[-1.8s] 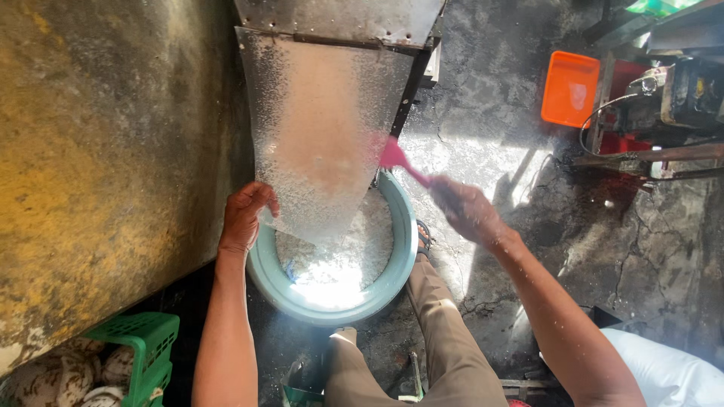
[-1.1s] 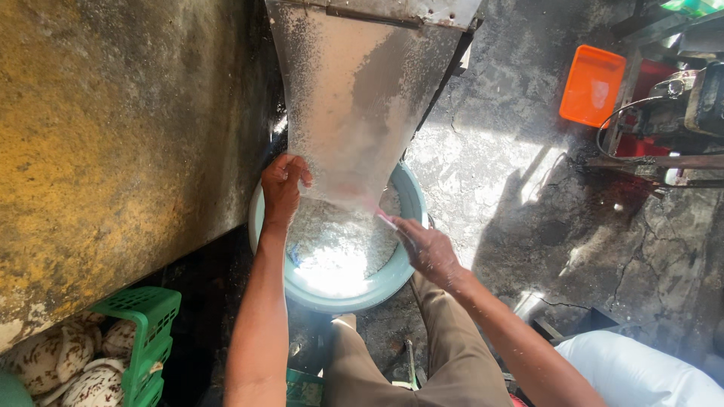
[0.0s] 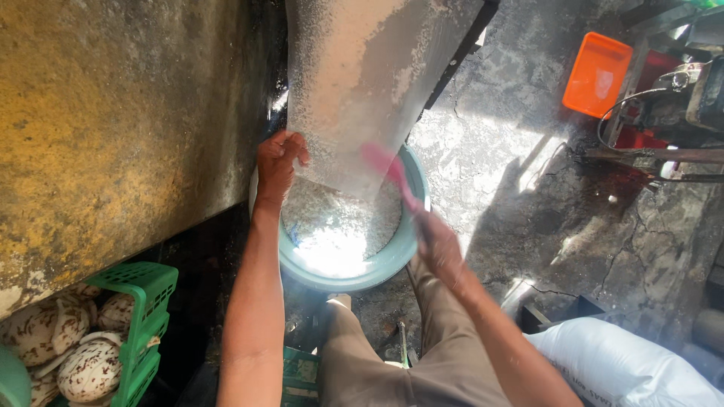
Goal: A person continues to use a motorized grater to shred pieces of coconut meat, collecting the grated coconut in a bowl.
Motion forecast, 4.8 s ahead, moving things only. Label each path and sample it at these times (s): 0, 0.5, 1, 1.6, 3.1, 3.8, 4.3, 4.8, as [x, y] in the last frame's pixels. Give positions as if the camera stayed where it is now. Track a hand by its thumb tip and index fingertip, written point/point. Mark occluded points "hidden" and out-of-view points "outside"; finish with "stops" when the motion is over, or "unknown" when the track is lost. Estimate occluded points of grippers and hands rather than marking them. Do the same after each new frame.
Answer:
pink plastic spoon: [390, 167] [391, 131] [362, 125] [374, 139] [390, 136] [393, 162] [365, 114] [368, 143]
translucent plastic sheet: [364, 85] [365, 88] [368, 91] [353, 114] [308, 122] [317, 116] [317, 115] [319, 127]
left hand: [302, 138]/[305, 147] [302, 139]/[304, 148] [308, 142]/[310, 153] [291, 143]/[292, 151] [245, 136]/[263, 126] [245, 144]/[259, 130] [243, 147]/[255, 133] [255, 154]/[256, 143]
right hand: [417, 213]/[410, 194] [429, 202]/[420, 177] [393, 169]/[381, 155] [406, 179]/[400, 163] [380, 176]/[385, 149] [377, 221]/[385, 180] [362, 162]/[364, 127] [369, 104]/[382, 85]

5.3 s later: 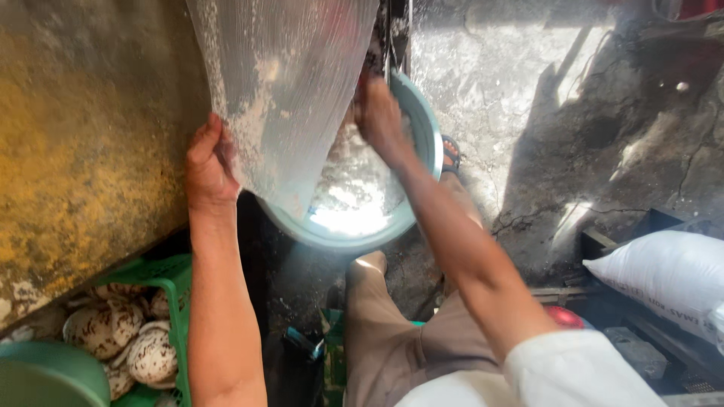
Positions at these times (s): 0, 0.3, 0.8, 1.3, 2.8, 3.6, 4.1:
pink plastic spoon: [347, 112] [355, 129] [332, 166] [382, 122] [342, 171] stops
translucent plastic sheet: [283, 90] [278, 89] [268, 109] [272, 115] outside hidden hidden
left hand: [215, 118]/[220, 138] [201, 111]/[208, 129] [196, 113]/[200, 130] [206, 120]/[210, 133] outside outside outside
right hand: [371, 97]/[365, 96] [398, 185]/[377, 148] [362, 189]/[353, 180] [404, 144]/[412, 142] outside outside outside

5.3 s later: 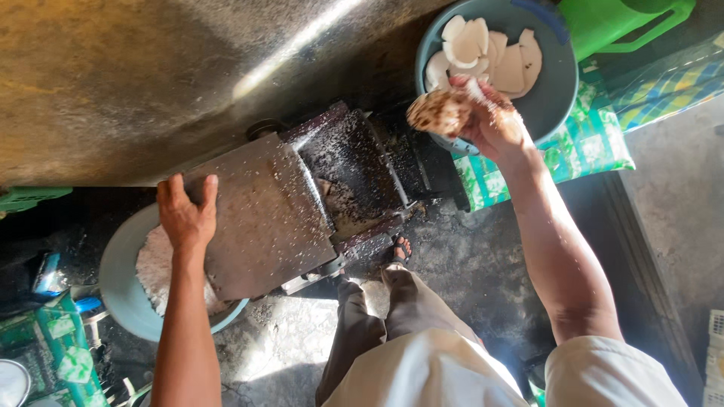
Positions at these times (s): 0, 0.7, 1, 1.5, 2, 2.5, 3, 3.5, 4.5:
rounded speckled coconut piece: [439, 113] [332, 169] [327, 168] [323, 174] [344, 182] [337, 193] [324, 179] [319, 181] [321, 186]
right hand: [466, 89]/[454, 83] [332, 150]/[321, 145] [334, 153]/[321, 148] [331, 164]/[319, 161] [355, 172]/[353, 167] [353, 192]/[338, 183] [335, 172]/[333, 162] [325, 170]/[332, 170] [328, 199]/[331, 172]

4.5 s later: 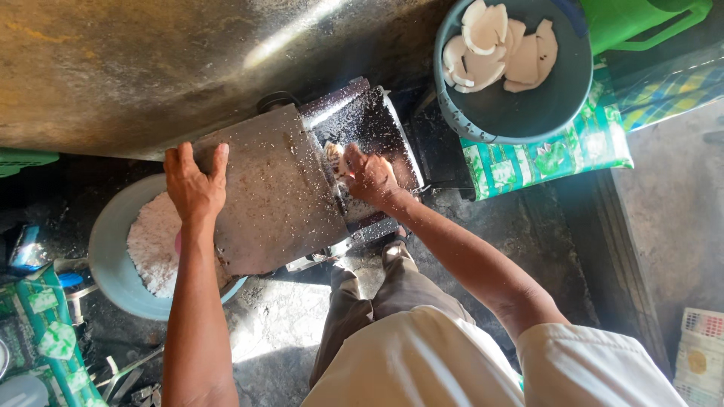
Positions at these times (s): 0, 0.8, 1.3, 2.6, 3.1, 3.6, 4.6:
right hand: [343, 178]/[347, 150] [351, 149]/[339, 149] [347, 143]/[340, 143] [348, 153]/[341, 151] [341, 154]/[345, 148] [357, 161]/[354, 166] [353, 151]/[342, 144]

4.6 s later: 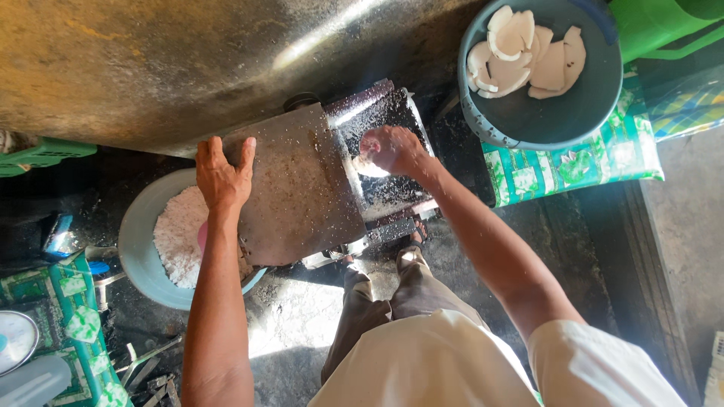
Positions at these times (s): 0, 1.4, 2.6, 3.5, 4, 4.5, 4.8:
rounded speckled coconut piece: [369, 164] [357, 161] [355, 156] hidden hidden hidden hidden
notched speckled coconut piece: [510, 33] [510, 33] [510, 33] [496, 73] [426, 119] [377, 133] [369, 141]
right hand: [374, 151]/[363, 143] [363, 153]/[368, 160] [367, 142]/[361, 147] [525, 63]/[508, 63] [470, 106]/[456, 97] [401, 139]/[390, 130] [392, 141]/[378, 139]

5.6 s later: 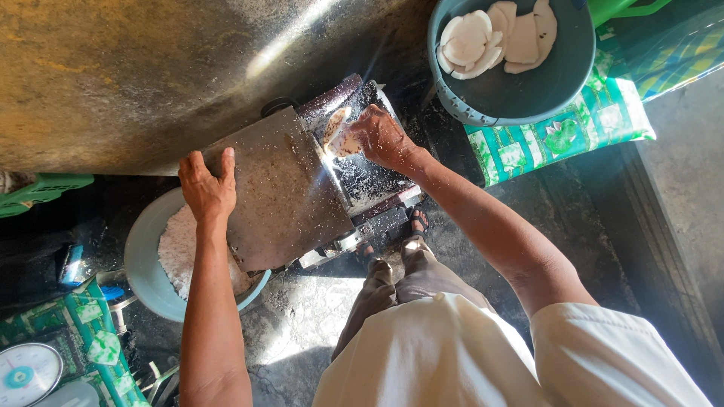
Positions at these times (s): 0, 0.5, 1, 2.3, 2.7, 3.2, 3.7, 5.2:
notched speckled coconut piece: [340, 133] [341, 132] [341, 133] [339, 147] [335, 144] [338, 148] [334, 143] [337, 152]
right hand: [362, 135]/[350, 135] [361, 134]/[347, 133] [360, 136]/[343, 134] [357, 148]/[345, 151] [353, 156]/[343, 153] [361, 154]/[353, 157] [353, 161]/[350, 162] [347, 124]/[348, 130]

